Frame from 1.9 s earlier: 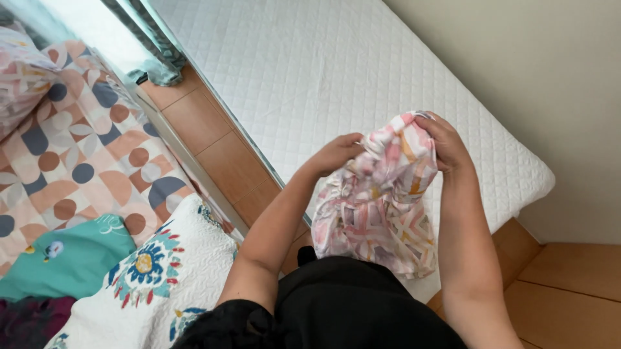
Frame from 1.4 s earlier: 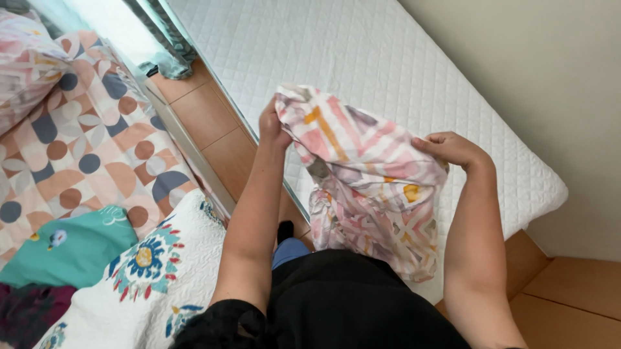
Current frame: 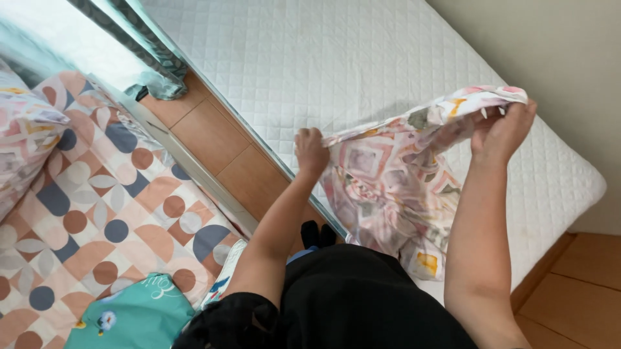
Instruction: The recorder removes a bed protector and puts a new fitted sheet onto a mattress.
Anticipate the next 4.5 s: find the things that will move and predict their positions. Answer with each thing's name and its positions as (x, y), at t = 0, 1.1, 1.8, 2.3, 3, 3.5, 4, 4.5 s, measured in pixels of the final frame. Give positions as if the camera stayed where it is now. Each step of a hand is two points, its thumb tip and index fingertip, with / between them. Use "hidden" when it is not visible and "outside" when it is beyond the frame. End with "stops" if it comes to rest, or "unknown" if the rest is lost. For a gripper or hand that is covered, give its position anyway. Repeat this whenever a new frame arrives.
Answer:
pink diamond-patterned fitted sheet: (398, 179) (359, 140) (323, 93) (314, 85) (265, 48) (232, 14) (247, 28) (243, 38)
left hand: (321, 142)/(319, 136) (313, 133)/(313, 126) (286, 39)/(300, 36) (283, 19)/(294, 34) outside outside outside (191, 23)/(194, 27)
right hand: (518, 95)/(517, 94) (387, 55)/(378, 63) (353, 41)/(359, 30) (328, 21)/(323, 30) outside outside outside outside

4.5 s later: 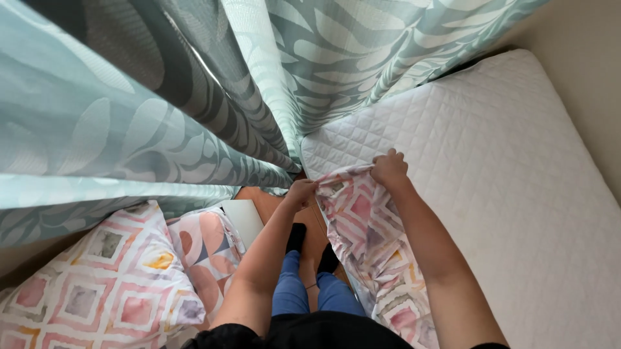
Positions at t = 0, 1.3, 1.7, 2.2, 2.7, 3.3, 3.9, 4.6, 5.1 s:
pink diamond-patterned fitted sheet: (374, 247) (368, 221) (365, 219) (356, 210) (353, 207) (369, 204) (387, 187) (389, 190) (383, 195)
left hand: (318, 184)/(319, 187) (303, 142)/(299, 143) (303, 143)/(304, 142) (323, 129)/(324, 124) (358, 119)/(354, 120) (393, 136)/(387, 137) (429, 146)/(425, 153) (427, 124)/(421, 124) (432, 127)/(426, 123)
right hand: (375, 169)/(373, 161) (388, 144)/(393, 128) (396, 151)/(397, 148) (393, 167)/(392, 165) (384, 164)/(380, 164) (459, 144)/(462, 145) (463, 144)/(466, 141) (465, 145)/(469, 142) (453, 149)/(454, 150)

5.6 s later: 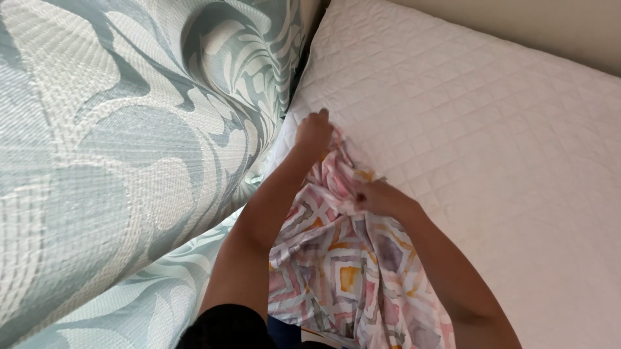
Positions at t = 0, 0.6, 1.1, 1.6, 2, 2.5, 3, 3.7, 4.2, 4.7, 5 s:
pink diamond-patterned fitted sheet: (349, 260) (356, 202) (377, 177) (386, 164) (400, 127) (396, 120) (390, 127) (387, 131) (390, 123) (391, 135) (400, 125)
left hand: (326, 128)/(323, 122) (326, 82)/(320, 72) (338, 75)/(328, 46) (345, 16)/(339, 20) outside outside outside (332, 2)/(341, 2) outside/(333, 6) (336, 21)/(331, 14) (335, 53)/(335, 45)
right hand: (356, 204)/(358, 203) (364, 97)/(369, 94) (392, 87)/(388, 71) (402, 44)/(408, 37) outside outside outside outside outside (388, 21)/outside (390, 39)/(395, 14)

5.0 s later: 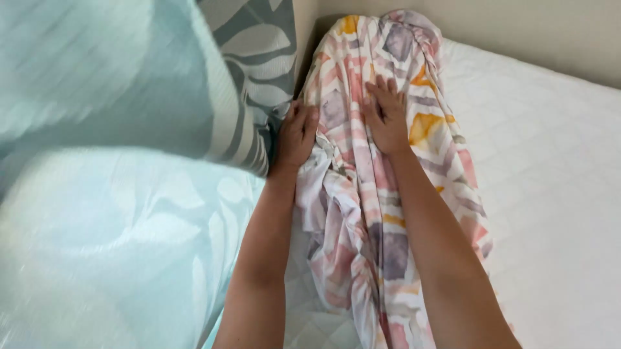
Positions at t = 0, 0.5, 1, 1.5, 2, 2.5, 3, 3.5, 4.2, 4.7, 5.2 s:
pink diamond-patterned fitted sheet: (378, 179) (404, 180) (397, 192) (387, 207) (400, 217) (393, 213) (385, 220) (392, 233) (418, 246) (402, 231) (403, 226)
left hand: (314, 114)/(315, 107) (314, 136)/(315, 132) (296, 165)/(297, 173) (307, 205)/(311, 204) (303, 211)/(300, 202) (304, 224)/(307, 225) (292, 248)/(292, 235) (288, 246)/(289, 240) (301, 260)/(302, 255) (371, 285)/(369, 269) (359, 279)/(355, 276)
right hand: (364, 103)/(368, 83) (372, 171)/(372, 155) (355, 191)/(357, 188) (309, 256)/(313, 254) (316, 287)/(332, 268) (306, 307)/(307, 283) (311, 288)/(303, 288) (354, 322)/(355, 312) (366, 288)/(359, 293) (399, 286)/(371, 283) (442, 301)/(417, 288)

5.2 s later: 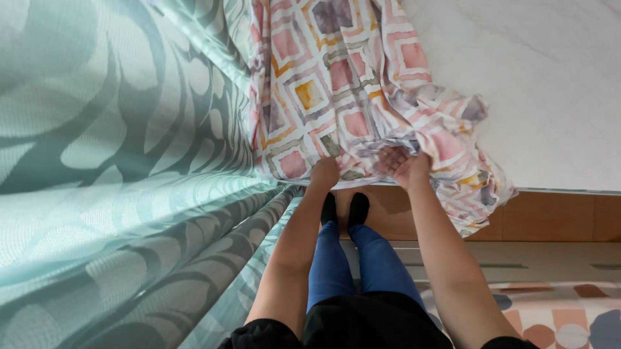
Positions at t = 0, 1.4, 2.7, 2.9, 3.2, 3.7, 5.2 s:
pink diamond-patterned fitted sheet: (359, 97) (267, 123) (256, 134) (261, 129) (285, 126) (301, 119) (314, 103)
left hand: (339, 166)/(335, 165) (336, 157)/(332, 153) (333, 121)/(335, 109) (336, 118)/(340, 108) (333, 124)/(323, 117) (366, 132)/(352, 121) (343, 184)/(316, 182)
right hand: (418, 148)/(393, 148) (355, 150)/(354, 146) (349, 121)/(360, 105) (352, 125)/(354, 126) (431, 60)/(433, 66) outside (401, 139)/(408, 136)

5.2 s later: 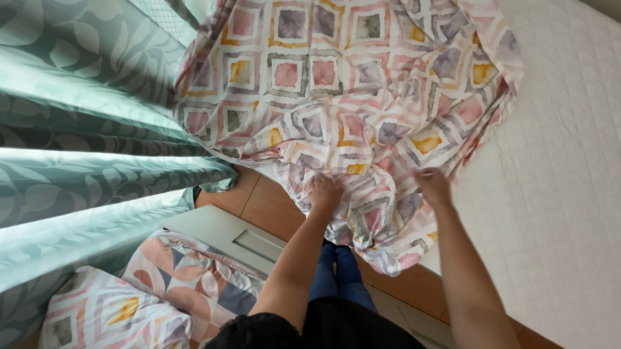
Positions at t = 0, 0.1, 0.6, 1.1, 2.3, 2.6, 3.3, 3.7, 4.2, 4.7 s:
pink diamond-patterned fitted sheet: (354, 102) (357, 105) (353, 106) (354, 108) (315, 99) (345, 102) (308, 136) (316, 158) (304, 167) (322, 159)
left hand: (342, 185)/(321, 172) (343, 189)/(335, 188) (334, 186)/(330, 182) (351, 171)/(351, 170) (370, 171)/(367, 170) (377, 195)/(373, 194) (434, 233)/(421, 198) (428, 257)/(428, 236) (441, 256)/(430, 237) (476, 282)/(466, 258)
right hand: (414, 172)/(422, 172) (388, 184)/(396, 187) (345, 210)/(357, 206) (425, 185)/(427, 185) (436, 163)/(428, 159) (431, 170)/(418, 171) (503, 188)/(495, 188) (537, 200)/(515, 192) (529, 227)/(512, 221) (479, 270)/(464, 267)

